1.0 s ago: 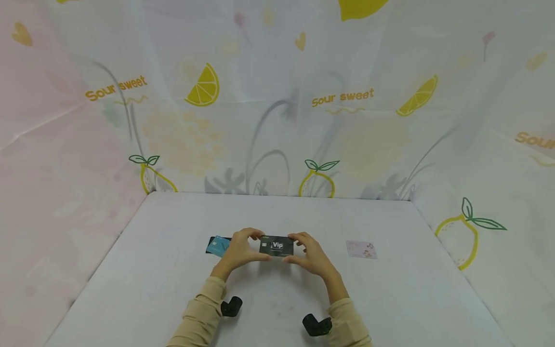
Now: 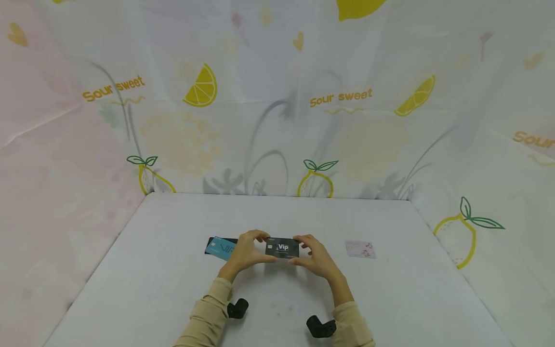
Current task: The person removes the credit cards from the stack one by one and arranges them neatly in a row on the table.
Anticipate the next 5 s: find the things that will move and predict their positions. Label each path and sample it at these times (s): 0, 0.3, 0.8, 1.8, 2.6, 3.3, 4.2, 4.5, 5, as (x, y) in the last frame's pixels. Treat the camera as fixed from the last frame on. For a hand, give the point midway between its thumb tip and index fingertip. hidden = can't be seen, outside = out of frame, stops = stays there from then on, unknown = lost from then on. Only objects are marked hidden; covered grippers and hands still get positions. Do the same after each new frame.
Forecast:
dark green VIP card: (283, 248) (286, 248) (292, 247) (307, 245) (320, 243) (327, 243) (330, 245) stops
left hand: (269, 250) (273, 250) (280, 250) (294, 248) (307, 246) (315, 246) stops
right hand: (286, 250) (290, 250) (296, 250) (311, 248) (324, 245) (331, 248) (337, 249) stops

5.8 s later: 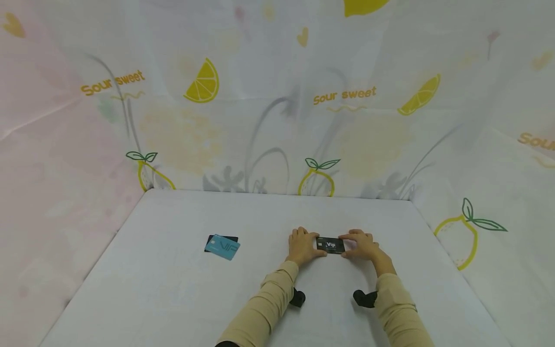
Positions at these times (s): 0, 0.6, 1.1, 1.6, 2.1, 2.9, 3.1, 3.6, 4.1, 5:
left hand: (318, 245) (318, 246) (315, 244) (308, 242) (295, 246) (274, 249) (268, 249) (252, 248) (236, 248) (222, 251)
right hand: (335, 246) (337, 247) (336, 243) (335, 241) (328, 247) (319, 254) (315, 254) (302, 252) (289, 251) (274, 251)

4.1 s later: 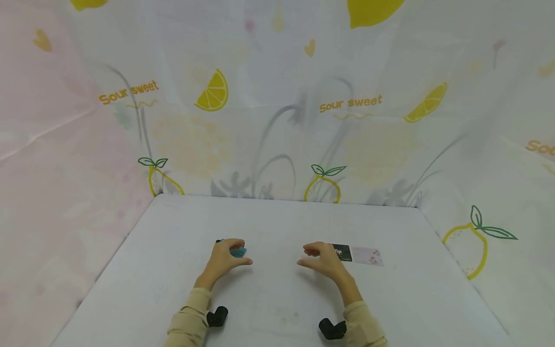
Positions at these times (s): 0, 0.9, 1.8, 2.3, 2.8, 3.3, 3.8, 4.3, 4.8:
left hand: (243, 252) (229, 255) (222, 255) stops
right hand: (296, 256) (281, 256) (262, 255) (247, 258) (240, 260) (235, 258) stops

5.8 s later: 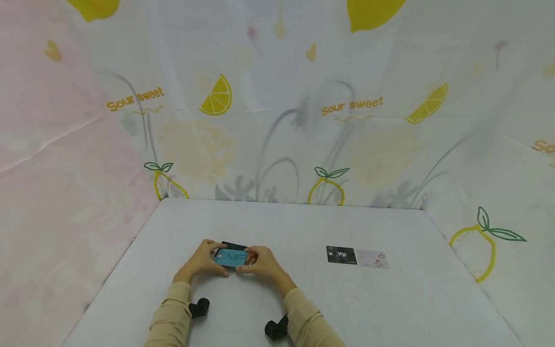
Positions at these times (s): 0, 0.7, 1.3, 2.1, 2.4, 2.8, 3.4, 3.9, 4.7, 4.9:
blue VIP card: (231, 257) (230, 258) (232, 258) (235, 255) (238, 255) (243, 254) (249, 253) (256, 252) (264, 251) (267, 251)
left hand: (222, 261) (222, 260) (219, 258) (222, 256) (224, 257) (227, 257) (234, 255) (241, 254) (250, 254) (253, 253)
right hand: (235, 261) (235, 263) (234, 262) (238, 259) (242, 260) (246, 260) (253, 257) (260, 255) (269, 254) (271, 254)

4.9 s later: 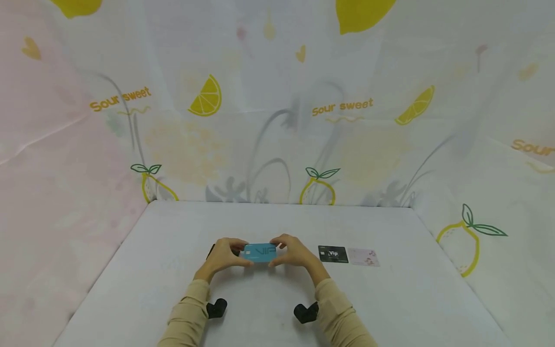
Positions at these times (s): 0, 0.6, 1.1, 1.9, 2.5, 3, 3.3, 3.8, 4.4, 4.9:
blue VIP card: (259, 253) (266, 251) (270, 249) (282, 249) (288, 248) (294, 249) (298, 250) (301, 251) stops
left hand: (245, 255) (253, 254) (257, 251) (269, 252) (275, 250) (281, 251) (285, 252) (289, 253) stops
right hand: (264, 255) (270, 253) (275, 251) (286, 252) (292, 251) (298, 252) (302, 253) (306, 254) stops

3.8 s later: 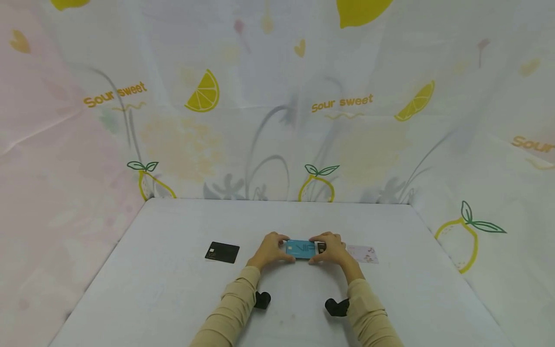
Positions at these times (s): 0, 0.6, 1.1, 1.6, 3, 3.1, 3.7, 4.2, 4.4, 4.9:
left hand: (288, 251) (289, 251) (290, 251) (289, 251) (284, 252) (283, 252) (273, 254) (256, 253) (250, 255) (228, 254)
right hand: (305, 252) (307, 252) (307, 252) (307, 251) (307, 250) (307, 250) (298, 252) (280, 258) (274, 260) (256, 261)

